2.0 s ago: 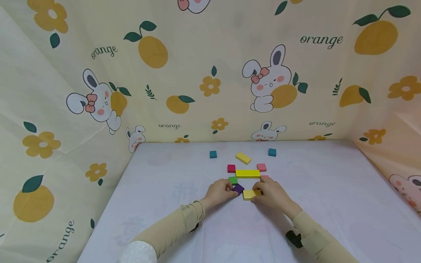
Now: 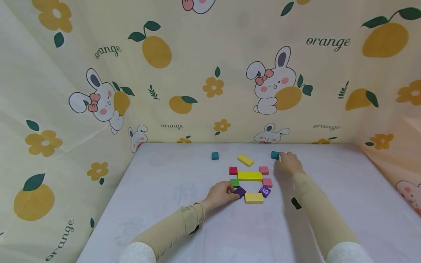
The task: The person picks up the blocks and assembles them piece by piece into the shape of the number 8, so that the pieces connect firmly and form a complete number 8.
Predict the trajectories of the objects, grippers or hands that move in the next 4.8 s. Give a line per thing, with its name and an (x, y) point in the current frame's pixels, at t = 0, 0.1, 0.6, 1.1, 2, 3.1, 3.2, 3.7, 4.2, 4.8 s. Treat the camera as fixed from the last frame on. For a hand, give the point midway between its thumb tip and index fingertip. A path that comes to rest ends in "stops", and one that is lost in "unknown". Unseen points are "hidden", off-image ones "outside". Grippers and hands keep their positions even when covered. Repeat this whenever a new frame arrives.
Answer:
teal square block: (275, 155) (275, 155) (270, 156) (263, 158) (260, 161) stops
right hand: (281, 158) (281, 158) (278, 160) (272, 163) (271, 164) (267, 160) stops

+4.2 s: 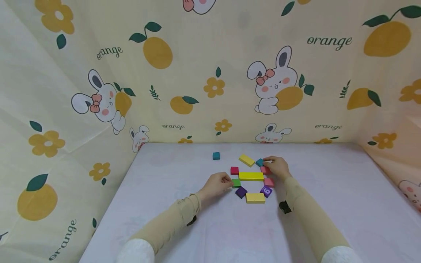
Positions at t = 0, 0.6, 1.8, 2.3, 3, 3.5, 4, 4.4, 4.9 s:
teal square block: (216, 156) (217, 156) (224, 159) (227, 159) (236, 162) (238, 164) stops
left hand: (236, 183) (221, 158) (226, 159) (228, 161) (236, 163) stops
right hand: (267, 161) (269, 161) (268, 162) (268, 162) (269, 162) (269, 162) (268, 161) (256, 161) (254, 160)

